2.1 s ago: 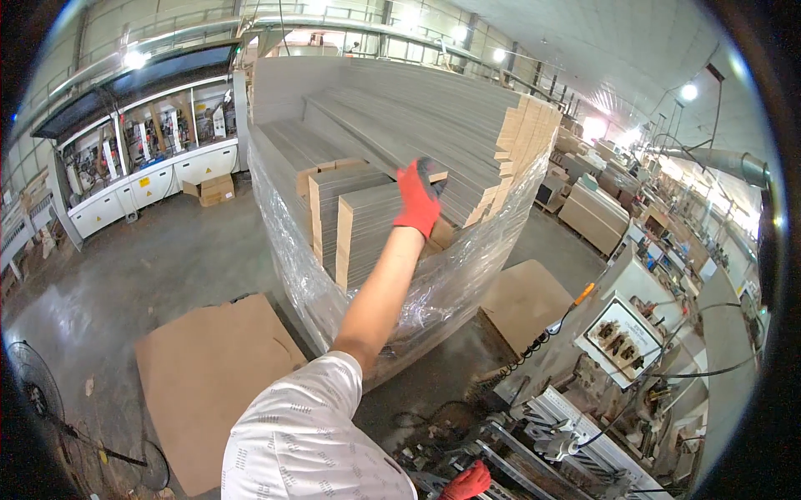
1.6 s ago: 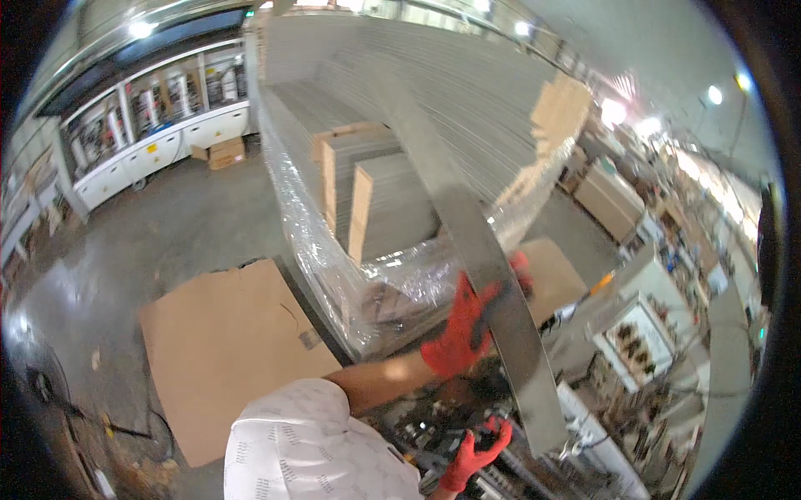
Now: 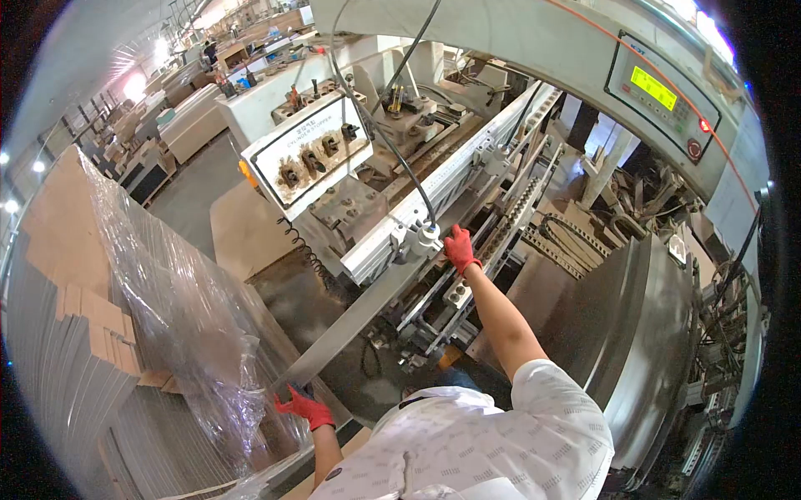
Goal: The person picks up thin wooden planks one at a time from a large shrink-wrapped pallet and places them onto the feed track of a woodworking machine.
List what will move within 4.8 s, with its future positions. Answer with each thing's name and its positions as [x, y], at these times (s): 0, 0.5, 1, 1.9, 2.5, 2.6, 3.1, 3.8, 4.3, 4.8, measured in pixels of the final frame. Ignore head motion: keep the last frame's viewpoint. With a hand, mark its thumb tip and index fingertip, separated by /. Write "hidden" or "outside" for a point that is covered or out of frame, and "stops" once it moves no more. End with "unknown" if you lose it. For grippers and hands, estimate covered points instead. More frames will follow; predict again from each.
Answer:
long thin grey wooden plank: [387, 290] [387, 292] [396, 272] [380, 265] [384, 280] [381, 284] [473, 284] [612, 324] hidden hidden
left hand: [287, 383]/[273, 392] [290, 384]/[276, 391] [306, 368]/[290, 353] [300, 363]/[288, 340] [312, 369]/[298, 342] [314, 370]/[300, 343] [382, 397]/[374, 373] [435, 373]/[429, 343] [193, 382]/[166, 401] [97, 322]/[75, 353]
right hand: [445, 237]/[451, 228] [448, 242]/[448, 233] [452, 281]/[450, 275] [445, 273]/[443, 271] [410, 309]/[410, 297] [403, 313]/[404, 300] [414, 318]/[454, 318] [595, 339]/[606, 331] [507, 312]/[510, 301] [427, 317]/[422, 310]

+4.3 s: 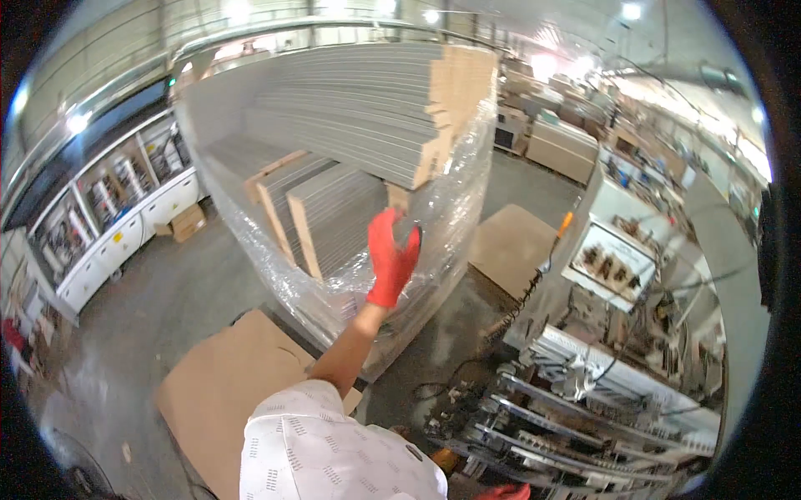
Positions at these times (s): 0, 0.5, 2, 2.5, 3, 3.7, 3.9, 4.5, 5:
long thin grey wooden plank: hidden [314, 144] [511, 385] [523, 381] [520, 382] [524, 379] [524, 380] [523, 378] [518, 377]
left hand: [418, 232]/[396, 211] [429, 143]/[394, 126] [385, 309]/[388, 296] [405, 317]/[405, 304] [405, 319]/[404, 305] [432, 347]/[439, 321] [433, 345]/[443, 324] stops
right hand: [519, 486]/[530, 486] [502, 421]/[508, 416] [572, 415]/[578, 424] [569, 412]/[579, 414] [567, 420]/[579, 417] [559, 444]/[562, 440] [558, 446]/[562, 441] [559, 446]/[562, 441] [548, 438]/[555, 435]

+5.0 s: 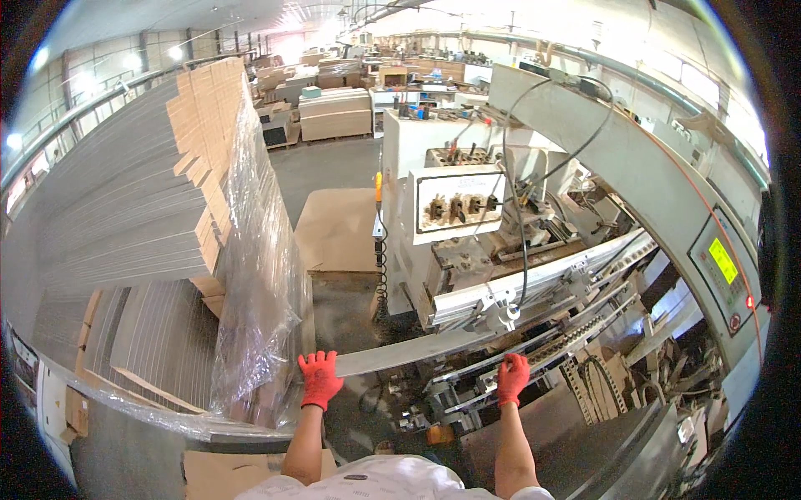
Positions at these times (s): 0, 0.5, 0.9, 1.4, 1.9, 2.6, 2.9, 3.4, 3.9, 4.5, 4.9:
long thin grey wooden plank: [434, 345] [457, 358] [546, 412] [609, 472] hidden hidden hidden hidden hidden hidden hidden
long thin grey wooden plank: hidden hidden hidden hidden hidden [95, 305] [117, 321] [249, 389] [419, 378] [431, 346] [421, 352]
left hand: [341, 373]/[335, 355] [337, 402]/[336, 382] [429, 447]/[446, 417] [440, 456]/[457, 434] [326, 328]/[299, 315] [147, 255]/[126, 280] [192, 303]/[183, 279] [390, 394]/[339, 372] [264, 393]/[245, 393] [290, 379]/[280, 373] [312, 382]/[295, 376]
right hand: [505, 364]/[507, 358] [434, 383]/[432, 380] [522, 402]/[530, 417] [583, 470]/[600, 470] [505, 402]/[512, 393] [462, 372]/[464, 368] [463, 371]/[465, 367] [467, 386]/[470, 358] [542, 335]/[532, 340] [504, 324]/[509, 324] [517, 324]/[519, 319]

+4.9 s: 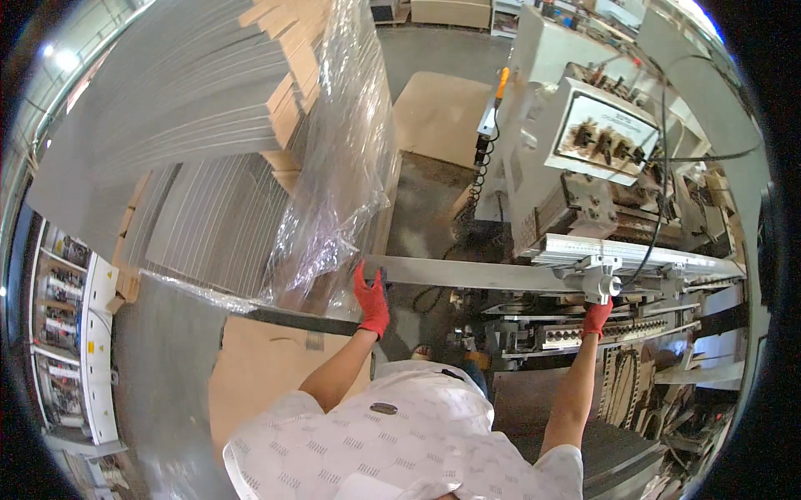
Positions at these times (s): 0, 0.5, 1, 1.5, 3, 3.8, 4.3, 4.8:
long thin grey wooden plank: [498, 276] [500, 276] [509, 277] [519, 278] [571, 306] [595, 476] hidden hidden
left hand: [378, 271]/[363, 260] [383, 271]/[365, 258] [410, 284]/[392, 258] [416, 278]/[425, 258] [430, 324]/[445, 299] [477, 360]/[501, 334] [415, 241]/[407, 212] [319, 145]/[256, 139]
right hand: [594, 291]/[598, 286] [605, 290]/[604, 285] [589, 308]/[592, 304] [572, 330]/[571, 327] [511, 316]/[523, 317] [588, 469]/[598, 477] [565, 397]/[579, 394] [521, 335]/[522, 332]

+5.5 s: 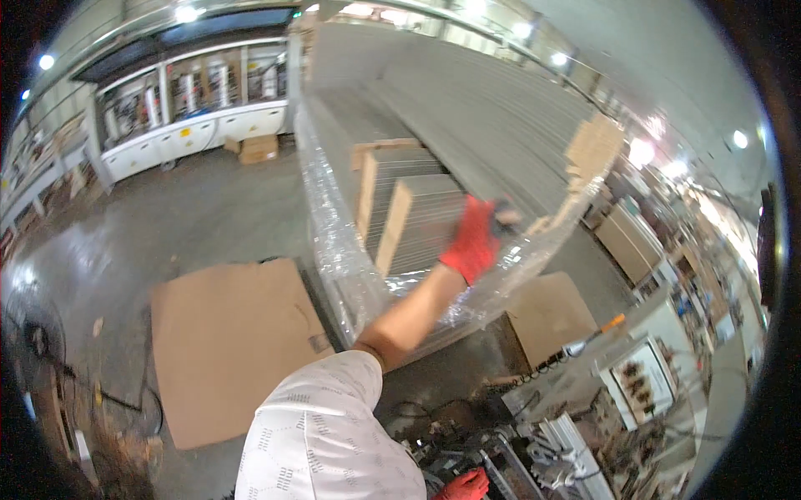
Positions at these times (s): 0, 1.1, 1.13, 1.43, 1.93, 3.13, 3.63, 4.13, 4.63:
long thin grey wooden plank: [438, 144] [490, 443] [491, 443] [504, 438] [506, 441] [505, 446] [502, 440] stops
left hand: [508, 222]/[501, 197] [420, 294]/[423, 285] [419, 299]/[422, 290] [430, 321]/[434, 316] [437, 334]/[441, 325] [449, 374]/[471, 365] [450, 373]/[470, 366] [452, 370]/[471, 365] [451, 366]/[474, 362]
right hand: [475, 466]/[480, 464] outside outside [533, 484]/[535, 492] [525, 498]/outside [498, 495]/[507, 494] [498, 495]/[506, 494] [498, 493]/[506, 493] [495, 482]/[503, 482]

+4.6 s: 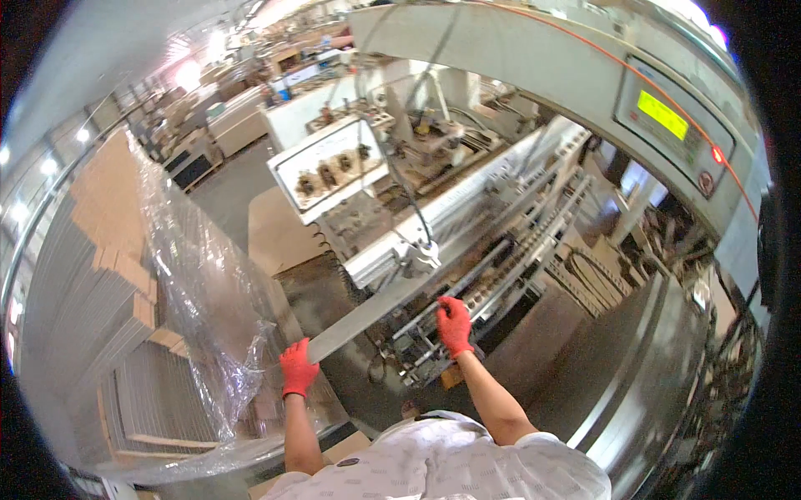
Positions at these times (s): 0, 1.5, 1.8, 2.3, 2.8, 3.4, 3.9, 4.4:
long thin grey wooden plank: hidden hidden hidden [89, 391] [129, 430] [335, 365] [386, 306] [395, 293]
left hand: [314, 362]/[307, 340] [366, 367]/[352, 344] [196, 347]/[165, 355] [128, 325]/[116, 344] [214, 406]/[170, 397] [222, 422]/[209, 401] [265, 389]/[262, 379] [285, 375]/[273, 367]
right hand: [441, 309]/[442, 299] [604, 357]/[613, 353] [471, 335]/[474, 322] [424, 332]/[431, 328] [400, 337]/[395, 325] [453, 295]/[443, 294] [448, 255]/[462, 254] [456, 256]/[461, 253]

